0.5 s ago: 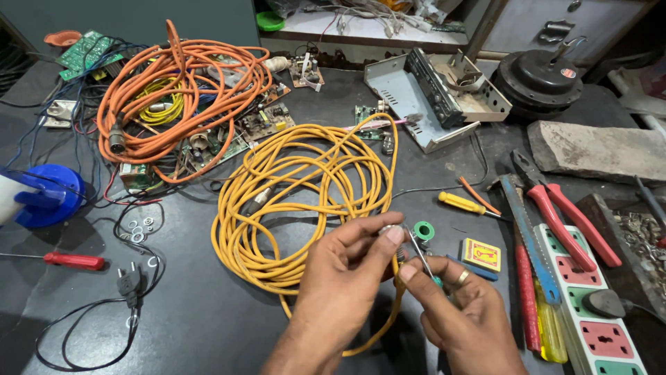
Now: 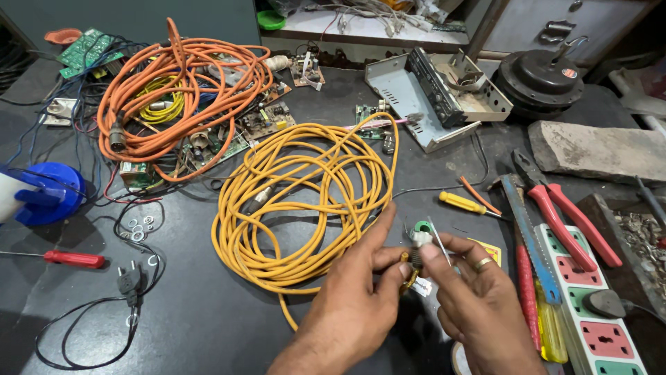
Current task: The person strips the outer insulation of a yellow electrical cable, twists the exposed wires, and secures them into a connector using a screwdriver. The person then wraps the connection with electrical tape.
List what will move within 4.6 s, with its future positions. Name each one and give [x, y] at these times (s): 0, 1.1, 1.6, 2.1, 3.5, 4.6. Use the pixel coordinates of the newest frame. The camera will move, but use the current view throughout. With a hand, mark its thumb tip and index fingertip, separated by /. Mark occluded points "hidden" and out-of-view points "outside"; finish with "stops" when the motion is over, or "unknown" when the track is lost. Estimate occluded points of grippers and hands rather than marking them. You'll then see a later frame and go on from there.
green-handled screwdriver: [447, 258] [459, 257] [453, 276] [446, 274] [439, 264] [436, 265]
metal cable connector: [418, 248] [431, 240] [423, 246] [411, 251] [382, 282] [379, 295]
left hand: [402, 271]/[389, 211] [420, 263]/[409, 256] [428, 278]/[412, 225] [423, 286]/[406, 248] [390, 292]/[375, 296] [383, 299]/[368, 292]
right hand: [431, 255]/[428, 242] [446, 254]/[428, 231] [447, 257]/[428, 246] [438, 263]/[418, 255] [431, 270]/[448, 231] [428, 264]/[440, 234]

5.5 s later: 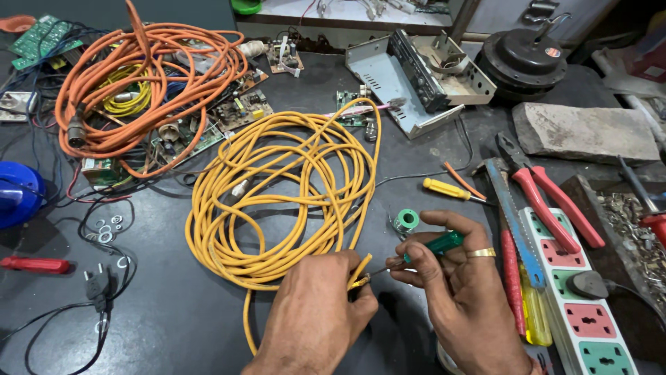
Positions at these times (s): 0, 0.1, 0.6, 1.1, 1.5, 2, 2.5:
green-handled screwdriver: [423, 250] [421, 251] [413, 261] [434, 250] [419, 254] [405, 268] [429, 252]
right hand: [413, 255]/[427, 219] [413, 258]/[423, 222] [400, 274]/[409, 233] [425, 254]/[444, 213] [413, 257]/[424, 219] [392, 280]/[396, 241] [423, 258]/[434, 217]

